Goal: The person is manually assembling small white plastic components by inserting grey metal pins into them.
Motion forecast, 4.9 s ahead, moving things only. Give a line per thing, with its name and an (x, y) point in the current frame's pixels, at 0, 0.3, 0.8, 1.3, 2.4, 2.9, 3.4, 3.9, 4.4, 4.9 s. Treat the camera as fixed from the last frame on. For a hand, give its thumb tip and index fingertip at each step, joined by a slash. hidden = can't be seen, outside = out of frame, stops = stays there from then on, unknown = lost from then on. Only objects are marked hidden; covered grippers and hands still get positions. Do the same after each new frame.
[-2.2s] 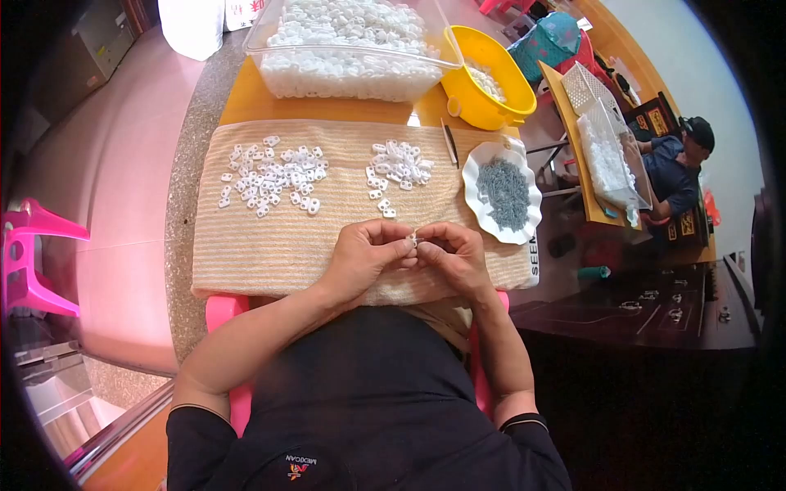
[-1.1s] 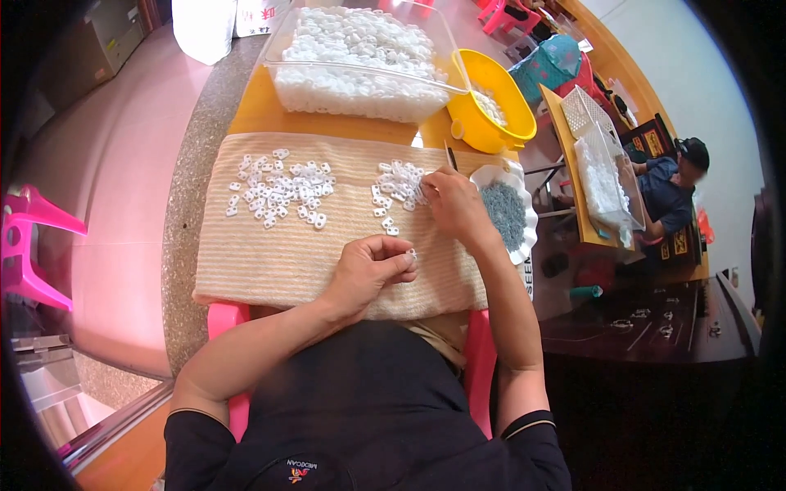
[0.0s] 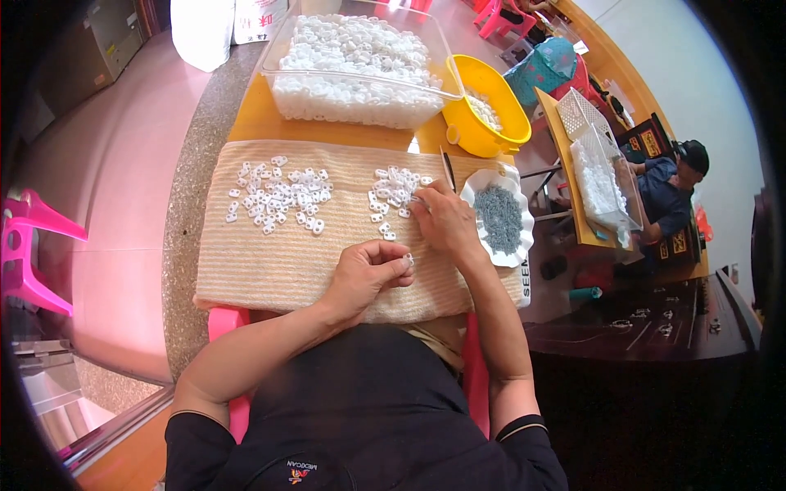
white two-hole plastic shell: hidden hidden (421, 203) (431, 232) (420, 247) (427, 242) (424, 245) (420, 250) stops
right hand: (418, 206)/(421, 198) (421, 204)/(421, 195) (422, 207)/(422, 203) (434, 236)/(429, 224) (424, 254)/(419, 237) (429, 249)/(421, 238) (430, 247)/(423, 235) (425, 256)/(418, 240) stops

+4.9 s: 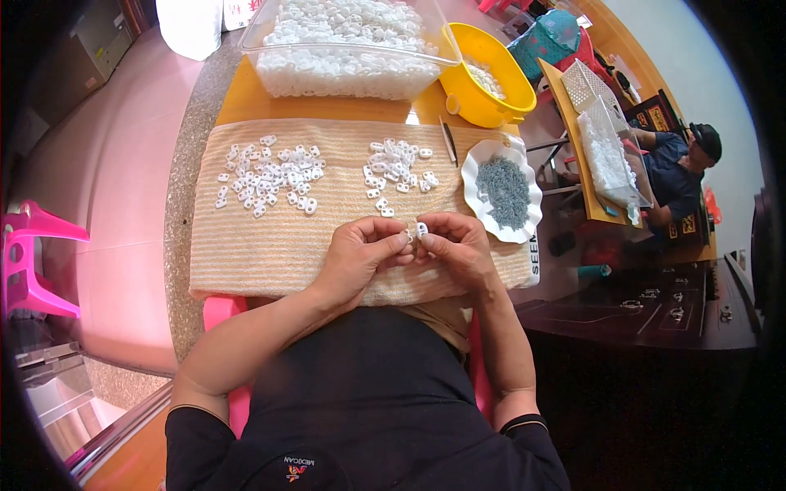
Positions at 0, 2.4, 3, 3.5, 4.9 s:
right hand: (427, 237)/(418, 222) (422, 241)/(414, 226) (421, 241)/(413, 228) (420, 242)/(412, 229) (419, 247)/(409, 236)

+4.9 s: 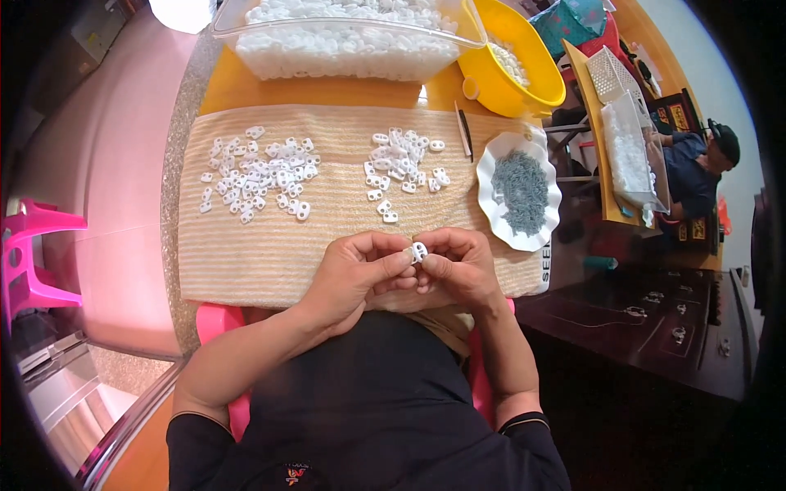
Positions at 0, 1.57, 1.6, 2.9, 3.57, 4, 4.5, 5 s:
small white plastic insert: (414, 253) (416, 259) (416, 259) (422, 278) (419, 267) (418, 274) (418, 267) (416, 266)
white two-hole plastic shell: (420, 252) (422, 259) (422, 259) (426, 279) (422, 268) (420, 275) (419, 267) (417, 267)
left hand: (403, 254)/(409, 246) (406, 260)/(414, 253) (406, 260)/(413, 254) (417, 282)/(411, 280) unknown
right hand: (424, 258)/(414, 242) (421, 271)/(416, 249) (421, 271)/(416, 249) (419, 291)/(423, 264) (418, 283)/(425, 258) (413, 289)/(421, 266) (413, 280)/(422, 257) (413, 279)/(420, 259)

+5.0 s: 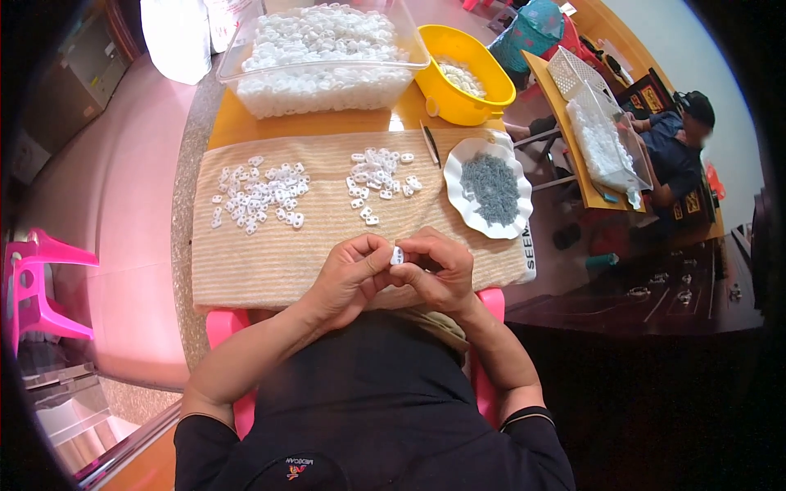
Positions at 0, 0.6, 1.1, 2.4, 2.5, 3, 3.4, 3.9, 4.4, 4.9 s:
small white plastic insert: (395, 255) (394, 255) (395, 255) (392, 255) (392, 255) (398, 251) (498, 93) hidden hidden hidden
white two-hole plastic shell: (397, 255) (396, 255) (396, 255) (394, 255) (394, 255) (400, 251) (498, 93) hidden hidden hidden
right hand: (395, 268)/(399, 249) (392, 268)/(397, 249) (390, 267)/(398, 249) (394, 268)/(397, 250) (393, 268)/(397, 250) (399, 262)/(404, 243) (495, 98)/(502, 97) (422, 184)/(423, 172) (420, 194)/(423, 190) (416, 201)/(419, 193)

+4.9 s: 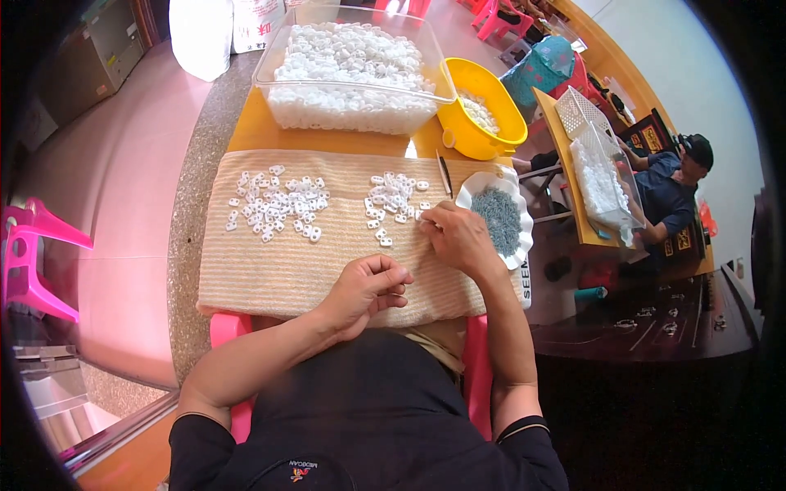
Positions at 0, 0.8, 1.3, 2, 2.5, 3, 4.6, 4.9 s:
small white plastic insert: hidden hidden (430, 213) (406, 263) (404, 264) (405, 272) (372, 264) (370, 257)
left hand: (401, 267)/(400, 274) (402, 269)/(402, 275) (403, 269)/(401, 276) (400, 263)/(404, 265) (398, 261)/(403, 264) (398, 260)/(403, 266) (368, 267)/(371, 257) (365, 259)/(368, 249)
right hand: (427, 227)/(429, 219) (426, 221)/(429, 219) (434, 217)/(434, 209) (410, 270)/(409, 260) (408, 271)/(406, 258) (404, 274)/(410, 264) (471, 350)/(488, 326) (491, 315)/(498, 302)

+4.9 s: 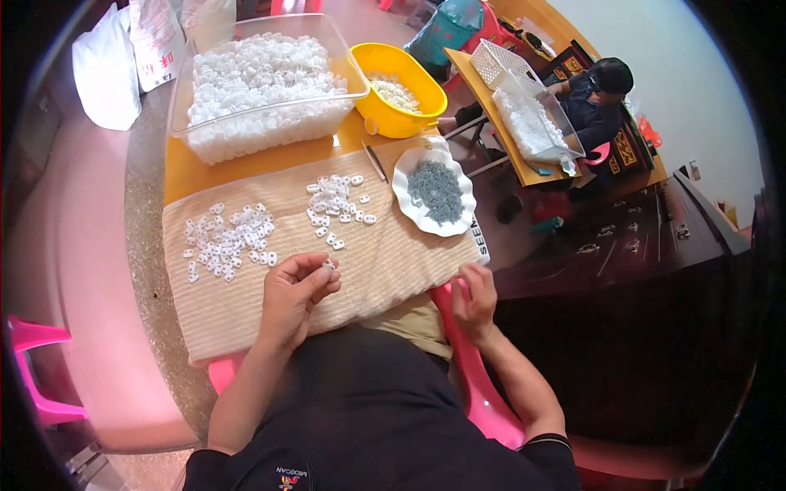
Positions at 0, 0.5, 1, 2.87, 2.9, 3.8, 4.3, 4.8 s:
small white plastic insert: (329, 265) (333, 265) hidden (346, 274) (346, 273) (408, 249) hidden hidden
small grey metal spring pin: hidden hidden hidden (425, 201) (425, 202) (417, 231) (426, 231) (443, 231)
right hand: (456, 281)/(459, 268) (429, 208)/(425, 199) (426, 203)/(422, 198) (431, 205)/(429, 199) (431, 205)/(429, 199) (423, 235)/(422, 231) (428, 237)/(428, 232) (448, 237)/(453, 232)

